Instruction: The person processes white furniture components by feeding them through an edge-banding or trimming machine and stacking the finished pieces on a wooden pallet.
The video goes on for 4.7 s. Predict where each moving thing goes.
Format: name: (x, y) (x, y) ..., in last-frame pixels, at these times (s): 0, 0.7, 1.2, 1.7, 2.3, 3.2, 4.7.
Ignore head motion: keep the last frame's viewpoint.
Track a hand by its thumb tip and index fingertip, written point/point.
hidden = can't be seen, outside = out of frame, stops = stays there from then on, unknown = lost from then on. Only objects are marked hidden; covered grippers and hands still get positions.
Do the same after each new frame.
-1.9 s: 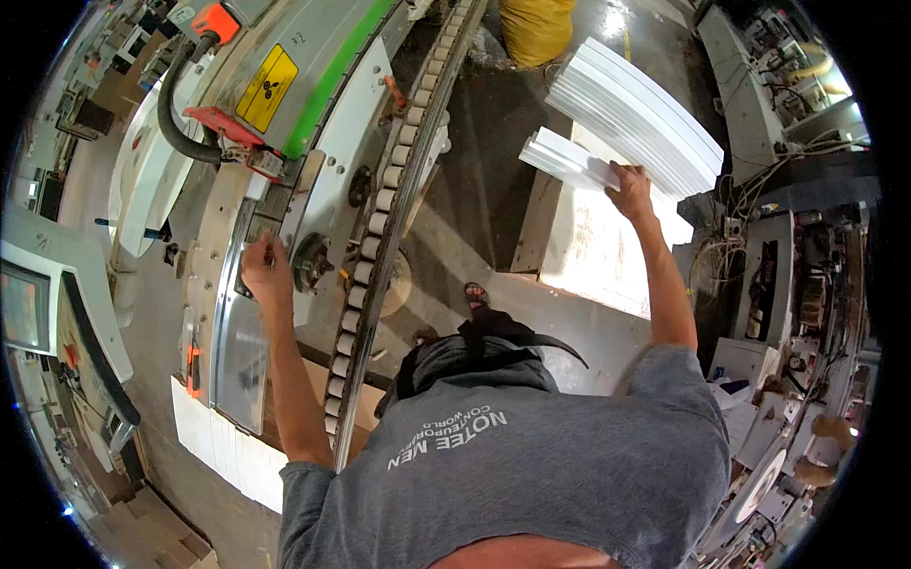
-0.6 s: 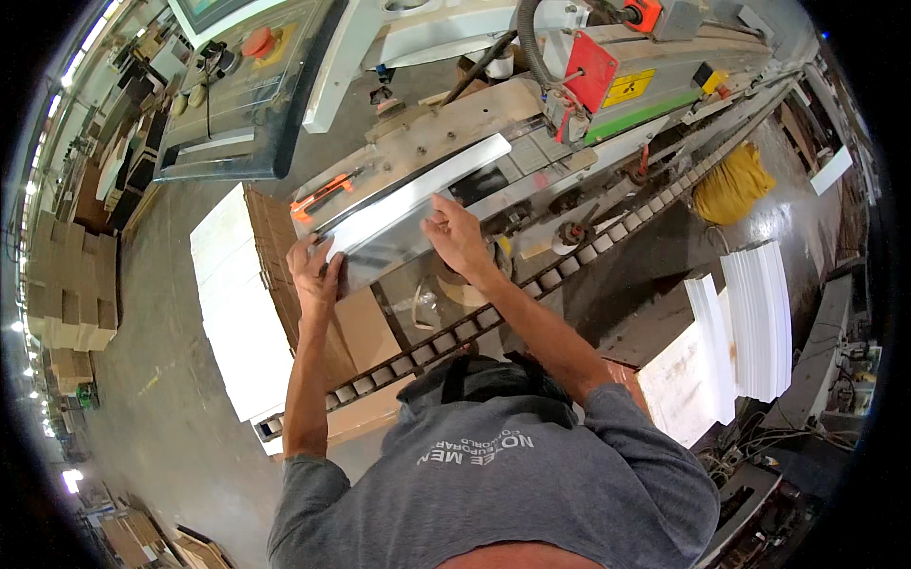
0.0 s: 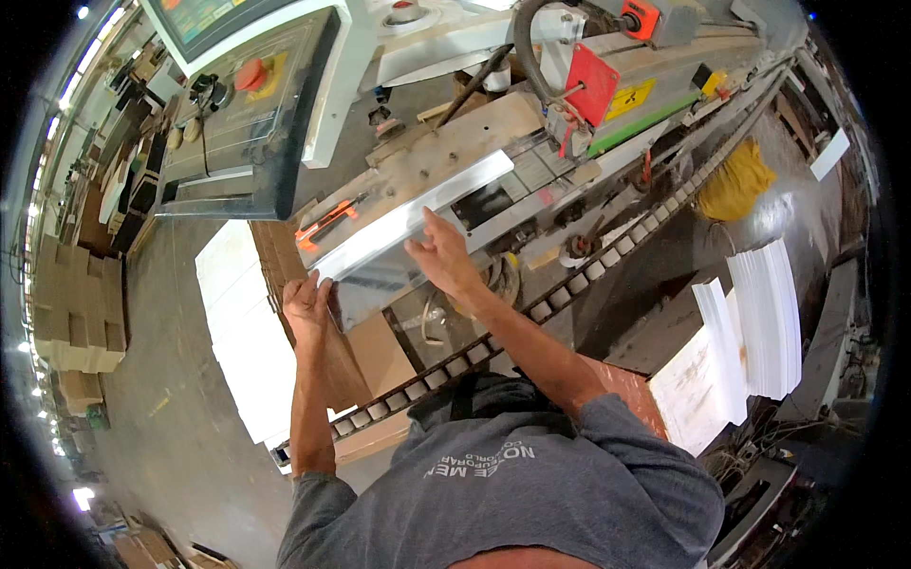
long white panel strip: (411, 213) (474, 174) (491, 157) hidden hidden hidden hidden
long white panel strip: (730, 337) (730, 337) (730, 337) (731, 344) (558, 279) (410, 215) (502, 163)
left hand: (327, 283)/(317, 274) (423, 218)/(412, 208) (483, 175)/(475, 161) (522, 208)/(524, 196) (462, 307)/(475, 272) (333, 284)/(323, 274) (466, 187)/(454, 178)
right hand: (408, 242)/(428, 210) (496, 181)/(516, 154) (666, 295)/(679, 272) (722, 354)/(731, 337) (541, 293)/(531, 260) (413, 241)/(430, 209) (608, 241)/(616, 218)

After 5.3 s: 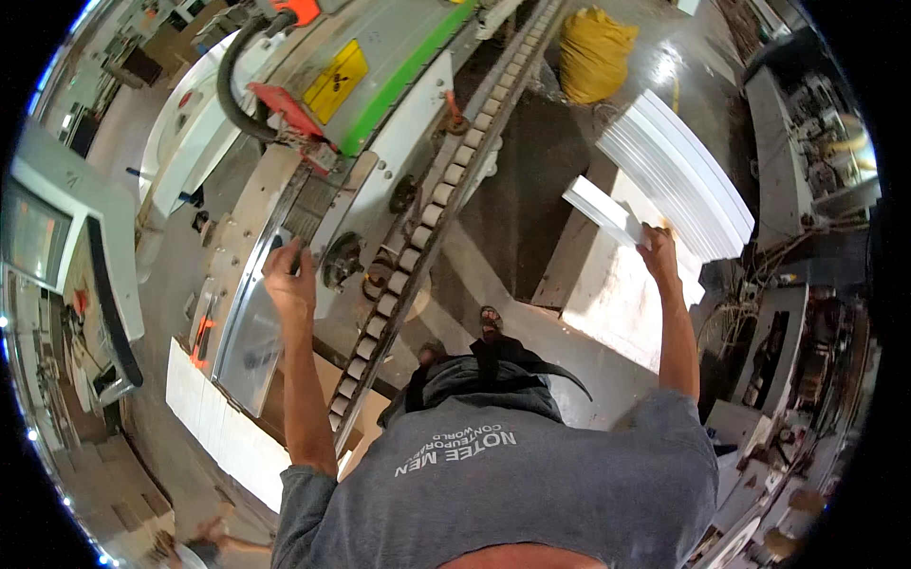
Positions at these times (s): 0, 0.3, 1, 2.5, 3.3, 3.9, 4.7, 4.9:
long white panel strip: (643, 235) (569, 230) (252, 315) (266, 244) (302, 177) hidden hidden hidden
long white panel strip: hidden (632, 231) (632, 231) (632, 231) (632, 230) (488, 253) (246, 306) (242, 306)
left hand: (303, 251)/(296, 239) (346, 277)/(340, 255) (250, 380)/(238, 371) (257, 309)/(246, 303) (302, 230)/(293, 222) (363, 297)/(359, 272) (249, 359)/(236, 352) (238, 371)/(224, 369)
right hand: (637, 250)/(642, 223) (583, 254)/(579, 221) (284, 324)/(272, 295) (289, 246)/(292, 206) (626, 246)/(633, 211) (526, 267)/(505, 239) (272, 316)/(270, 284) (263, 315)/(267, 279)

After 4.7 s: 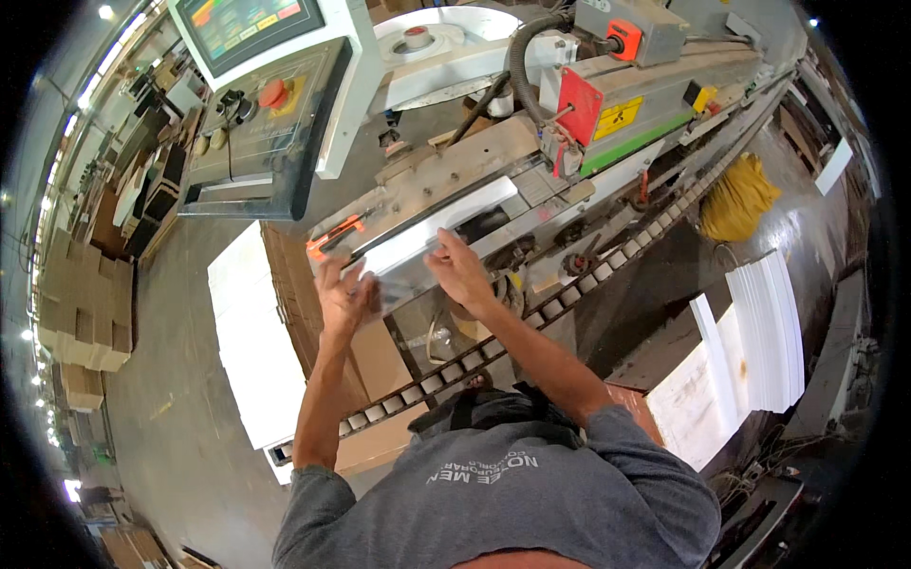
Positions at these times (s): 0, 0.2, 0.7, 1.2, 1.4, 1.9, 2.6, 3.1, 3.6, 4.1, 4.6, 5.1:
long white panel strip: (427, 232) (417, 230) (418, 227) (465, 198) (488, 189) (524, 172) hidden hidden hidden hidden hidden hidden
long white panel strip: (719, 351) (719, 351) (719, 351) (719, 351) (719, 351) (716, 349) (641, 316) (453, 243) (425, 227) (439, 215) (488, 188) (512, 172)
left hand: (372, 280)/(364, 265) (347, 284)/(333, 273) (344, 286)/(333, 274) (394, 255)/(383, 245) (429, 236)/(416, 226) (486, 196)/(473, 184) (572, 297)/(591, 272) (380, 302)/(374, 281) (354, 287)/(341, 272) (358, 276)/(352, 264) (430, 234)/(423, 223) (483, 193)/(475, 180)
right hand: (427, 257)/(440, 231) (419, 251)/(437, 224) (415, 250)/(436, 218) (469, 216)/(486, 191) (504, 202)/(518, 178) (692, 329)/(709, 303) (649, 345)/(651, 311) (446, 277)/(438, 249) (426, 252)/(443, 218) (427, 246)/(449, 213) (504, 205)/(518, 178) (692, 335)/(708, 313)

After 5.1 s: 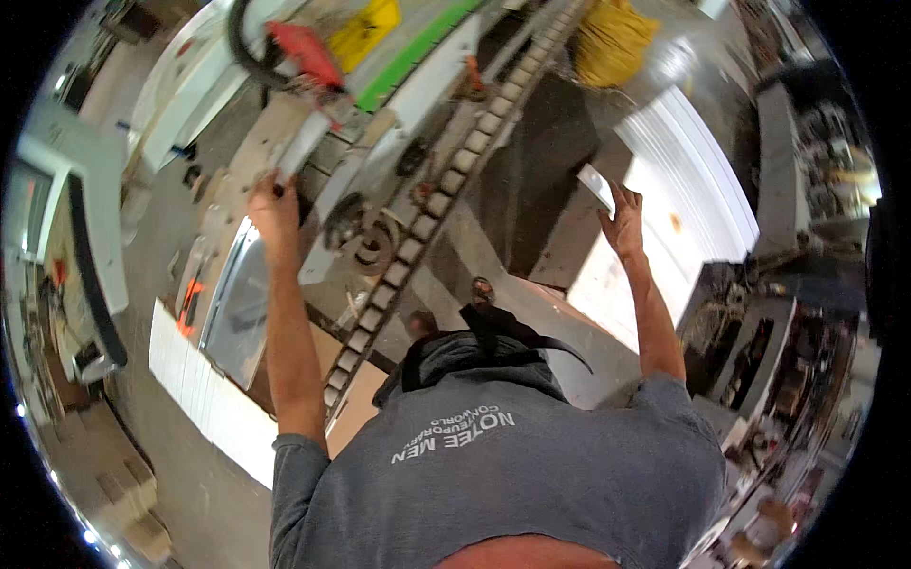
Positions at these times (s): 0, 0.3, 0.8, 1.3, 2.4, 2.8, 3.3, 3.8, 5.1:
long white panel strip: (299, 149) (334, 119) hidden hidden hidden hidden hidden hidden hidden
long white panel strip: (633, 220) (638, 226) (466, 257) (253, 281) (249, 234) (270, 191) (291, 145) hidden hidden
left hand: (293, 178)/(280, 170) (320, 194)/(310, 179) (373, 285)/(371, 246) (246, 351)/(225, 337) (233, 311)/(227, 308) (263, 245)/(256, 245) (299, 167)/(292, 161) (556, 168)/(555, 154) (598, 153)/(600, 150)
right hand: (601, 212)/(611, 183) (639, 243)/(644, 220) (507, 262)/(483, 233) (284, 290)/(272, 266) (265, 251)/(268, 213) (298, 180)/(307, 145) (486, 280)/(491, 258) (685, 286)/(689, 284) (693, 273)/(693, 275)

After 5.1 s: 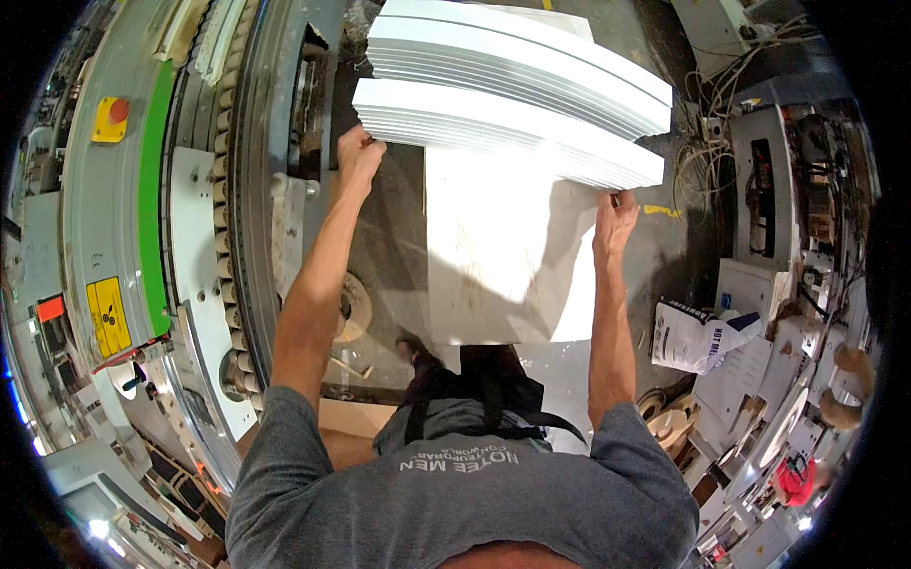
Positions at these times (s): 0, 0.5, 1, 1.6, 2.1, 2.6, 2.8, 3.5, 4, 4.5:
stack of white panel strips: (505, 135) (502, 194) (500, 204) (485, 210) stops
long white panel strip: hidden hidden hidden (476, 211) (242, 457) (214, 437) (211, 440) (209, 422) (190, 387) (178, 355)
left hand: (383, 144)/(384, 138) (379, 203)/(378, 199) (398, 249)/(376, 214) (455, 230)/(465, 209) (260, 483)/(248, 481) (230, 455)/(222, 454) (228, 451)/(220, 450) (241, 479)/(235, 479) (214, 434)/(208, 435) (190, 382)/(186, 380)
right hand: (605, 188)/(609, 186) (601, 225)/(605, 226) (597, 238)/(604, 228) (618, 305)/(634, 286) (329, 420)/(309, 406) (226, 451)/(222, 436) (219, 443)/(223, 437) (218, 422)/(220, 413) (191, 370)/(190, 355) (308, 320)/(286, 296)

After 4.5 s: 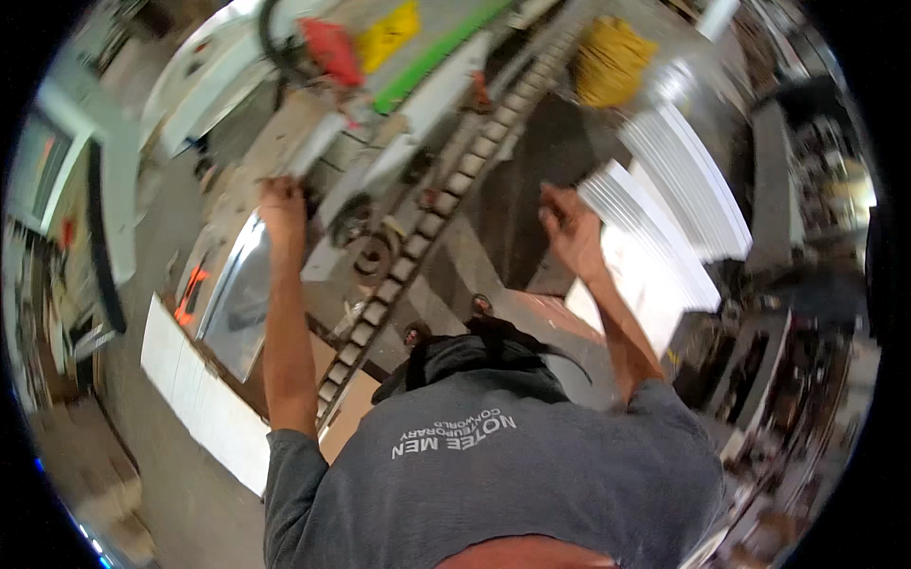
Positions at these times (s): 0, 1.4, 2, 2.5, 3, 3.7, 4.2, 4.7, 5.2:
long white panel strip: hidden (271, 251) (259, 244) (272, 221) (299, 175) hidden hidden hidden hidden
long white panel strip: hidden hidden hidden hidden hidden (660, 237) (637, 231) (346, 260) (266, 243)
left hand: (294, 183)/(290, 178) (248, 327)/(232, 310) (230, 330)/(214, 323) (236, 303)/(224, 296) (272, 232)/(260, 228) (326, 160)/(319, 151) (344, 220)/(340, 200) (276, 327)/(264, 306) (239, 322)/(226, 313)
right hand: (545, 214)/(546, 187) (291, 285)/(281, 255) (269, 260)/(278, 221) (276, 230)/(287, 195) (323, 188)/(328, 156) (649, 252)/(662, 224) (632, 245)/(636, 218) (351, 278)/(325, 252) (277, 274)/(282, 238)

